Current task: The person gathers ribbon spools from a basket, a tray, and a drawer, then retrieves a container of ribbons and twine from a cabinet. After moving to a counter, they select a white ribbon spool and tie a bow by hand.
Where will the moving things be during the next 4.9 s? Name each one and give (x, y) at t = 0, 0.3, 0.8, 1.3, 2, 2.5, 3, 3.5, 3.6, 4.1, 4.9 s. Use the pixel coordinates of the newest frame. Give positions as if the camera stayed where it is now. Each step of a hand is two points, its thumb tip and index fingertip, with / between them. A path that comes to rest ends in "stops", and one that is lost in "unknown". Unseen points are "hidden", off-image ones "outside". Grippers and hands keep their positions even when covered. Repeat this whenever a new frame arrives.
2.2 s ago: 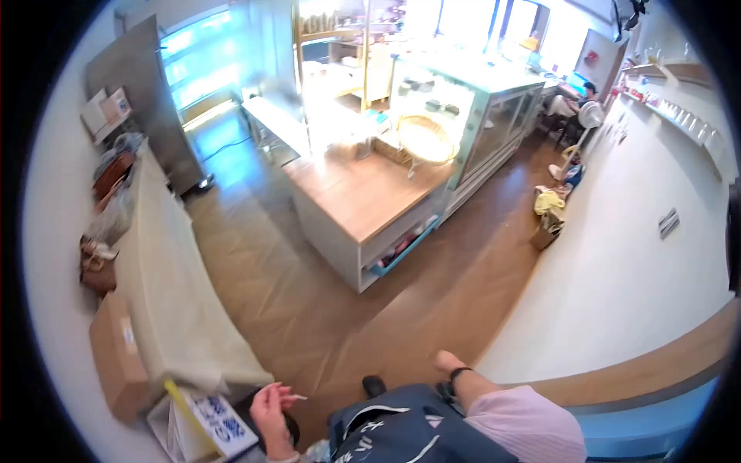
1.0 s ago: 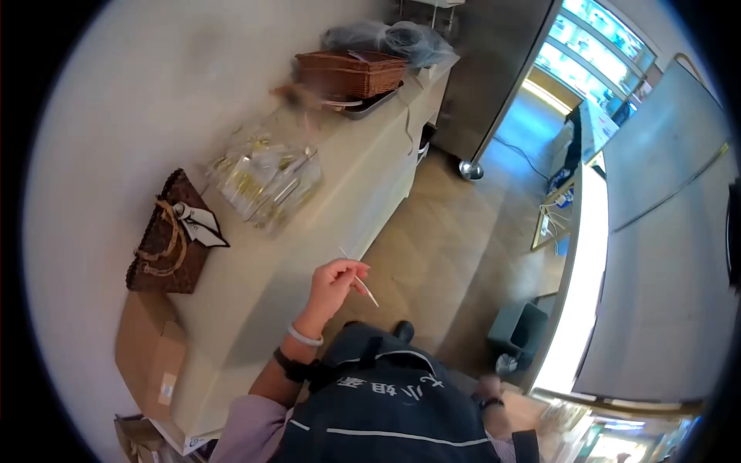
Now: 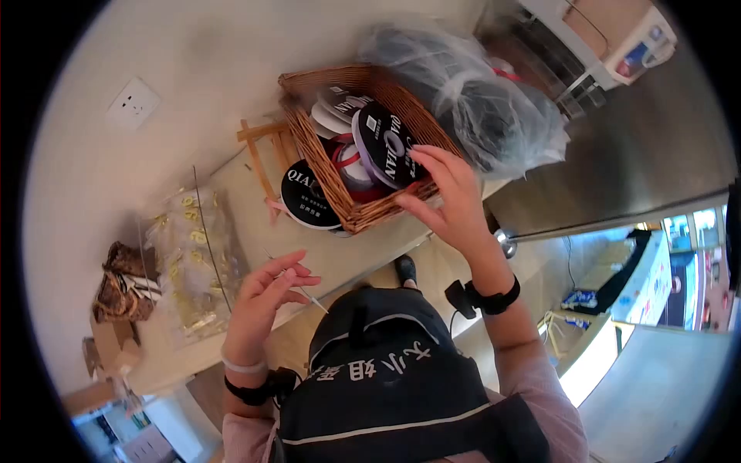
thin white stick: (303, 291) (291, 232) hidden hidden hidden hidden hidden (314, 195) (316, 197) hidden hidden
rectangular brown wicker basket: (368, 145) (368, 145) (372, 131) (360, 130) (354, 129) (356, 128) (366, 121) (376, 116) (379, 118) (356, 126) (260, 242)
purple ribbon spool with black label: (388, 145) (396, 124) (413, 116) (383, 138) (383, 138) (383, 138) (374, 141) (420, 87) (394, 104) (240, 248) (240, 248)
white ribbon spool with black label: (345, 104) (345, 104) (345, 104) (342, 96) (357, 90) stops
left hand: (293, 267)/(304, 250) (322, 229)/(315, 212) (358, 183)/(325, 175) (353, 188)/(325, 177) (353, 191)/(317, 175) (353, 186)/(320, 173) (302, 154)/(294, 172) (344, 138)/(334, 159) (339, 147)/(331, 159) (262, 188)/(269, 174) (210, 347)/(213, 320)
right hand: (402, 197)/(416, 145) (393, 142)/(403, 94) (417, 83)/(413, 78) (345, 108)/(351, 76) (356, 99)/(360, 72) (363, 95)/(363, 77) (373, 154)/(350, 110) (429, 109)/(417, 67) (430, 119)/(422, 77) (487, 139)/(483, 108) (396, 183)/(415, 142)

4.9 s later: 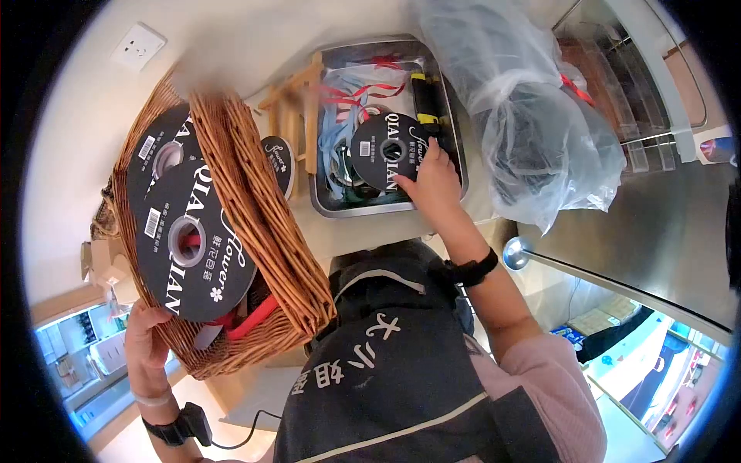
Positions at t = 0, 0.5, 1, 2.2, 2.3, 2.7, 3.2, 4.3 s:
rectangular brown wicker basket: (220, 226) (213, 229) (219, 231) (237, 223) (248, 213) (382, 137) (311, 210) hidden
thin black-labelled ribbon spool: (390, 150) (344, 179) (365, 158) (365, 136) (365, 136) hidden hidden hidden
left hand: (165, 311)/(173, 285) (164, 311)/(172, 285) (165, 307)/(172, 282) (160, 286)/(173, 261) (165, 271)/(178, 249) (283, 158)/(292, 153) (271, 230)/(276, 210) (243, 448)/(240, 453)
right hand: (400, 176)/(436, 135) (371, 211)/(368, 194) (378, 192)/(385, 179) (418, 218)/(428, 193) (426, 223)/(432, 203) (452, 230)/(451, 223) (398, 274)/(392, 269) (254, 335)/(256, 330)

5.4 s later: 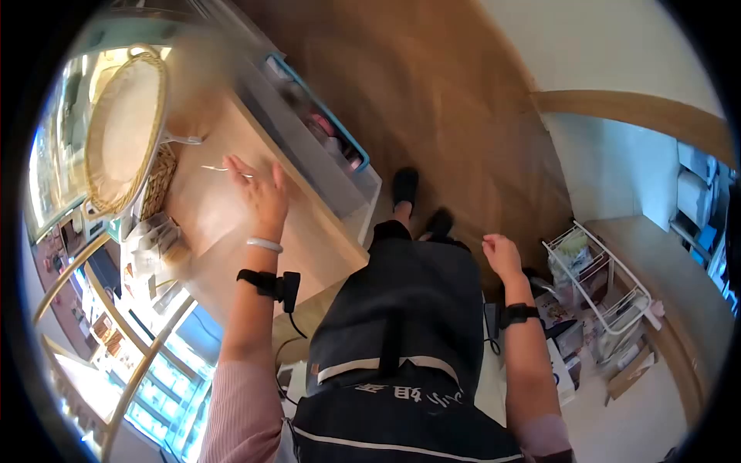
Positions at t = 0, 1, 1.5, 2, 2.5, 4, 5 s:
thin white stick: (227, 171) (240, 168) (246, 166) hidden hidden hidden hidden
wide silver ribbon roll: hidden (325, 133) (325, 133) (325, 133) (325, 133) (367, 126) (371, 127)
left hand: (278, 163)/(233, 155) (265, 157)/(238, 156) (259, 157)/(232, 165) (260, 158)/(234, 166) (261, 162)/(236, 166) (261, 164)/(234, 172) (252, 185)/(230, 184)
right hand: (485, 241)/(486, 236) (400, 123)/(399, 124) (348, 153)/(353, 145) (363, 132)/(367, 124) (377, 117)/(379, 111) (377, 133)/(380, 118) (336, 165)/(340, 157)

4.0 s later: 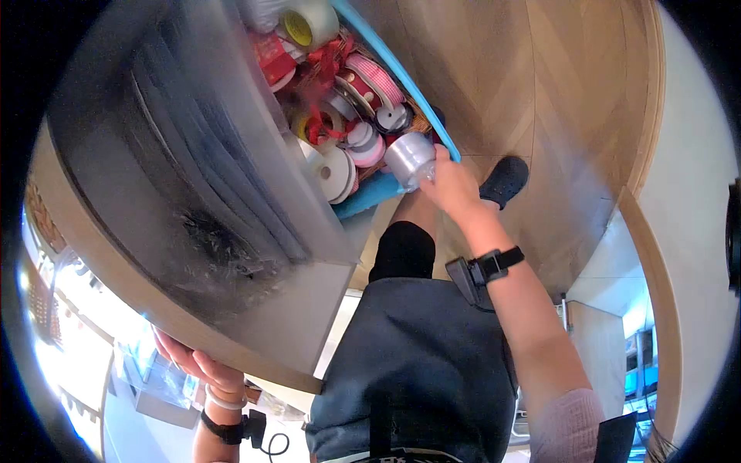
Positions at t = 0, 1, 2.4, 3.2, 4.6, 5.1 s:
wide silver ribbon roll: (411, 159) (418, 150) (418, 150) (339, 177) (350, 144) (348, 157)
pink checked ribbon spool: (375, 80) (375, 80) (375, 80) (375, 80) (375, 80) (359, 98)
left hand: (193, 355)/(155, 316) (189, 360)/(156, 325) (217, 357)/(178, 335) (193, 359)/(154, 325) (196, 362)/(154, 328) (203, 366)/(162, 332)
right hand: (422, 176)/(440, 144) (337, 180)/(350, 162) (346, 176)/(360, 150) (343, 198)/(368, 157) (382, 129)/(396, 99) (372, 123)/(374, 116)

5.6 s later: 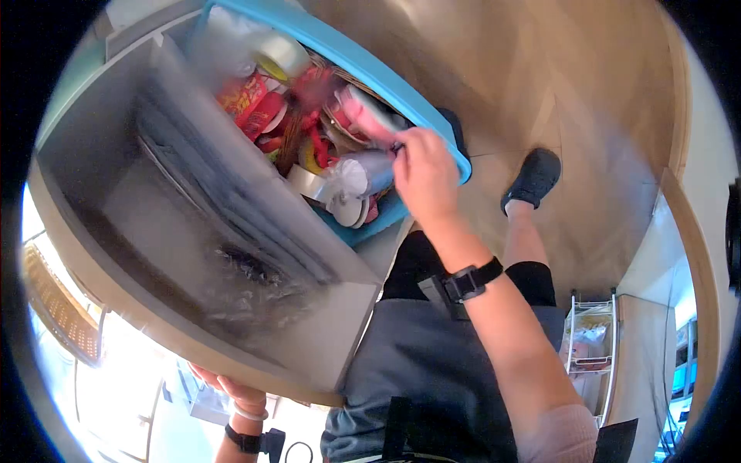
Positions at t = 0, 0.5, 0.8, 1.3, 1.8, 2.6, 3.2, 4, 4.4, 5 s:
blue plastic bin: (336, 122) (338, 119) (336, 113) (325, 104) (343, 89) (153, 331) (153, 331) hidden hidden hidden
left hand: (226, 379)/(193, 349) (209, 379)/(191, 353) (209, 380)/(189, 355) (215, 379)/(201, 347) (238, 351)/(198, 323) (233, 404)/(179, 384) unknown
right hand: (403, 152)/(403, 133) (443, 146)/(447, 131) (438, 145)/(443, 128) (430, 145)/(441, 129) (402, 186)/(413, 163) unknown

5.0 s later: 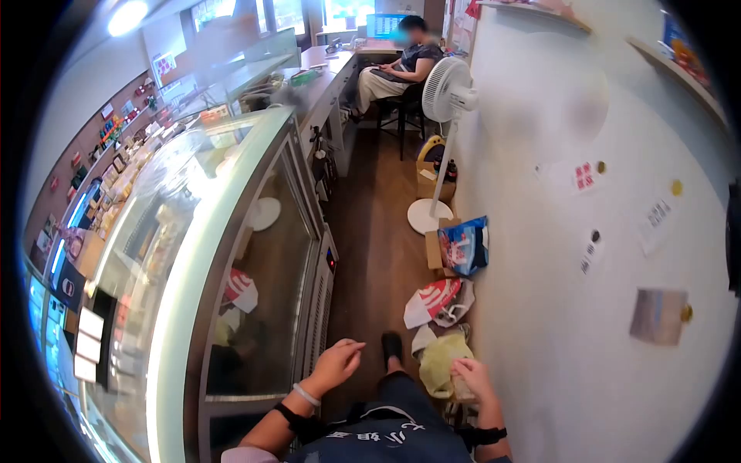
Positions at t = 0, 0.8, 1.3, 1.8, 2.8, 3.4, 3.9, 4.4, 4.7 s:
thin white stick: hidden hidden (335, 80) (317, 80) (308, 81) stops
left hand: (357, 351)/(362, 341) (353, 129)/(354, 124) (341, 85)/(342, 77) (318, 84)/(314, 77) stops
right hand: (455, 360)/(452, 359) (381, 120)/(382, 122) (357, 82)/(356, 84) (329, 64)/(328, 65) (324, 62)/(321, 62) (316, 65)/(314, 66) (315, 62)/(314, 66) (320, 56)/(315, 62) (317, 61)/(314, 68)

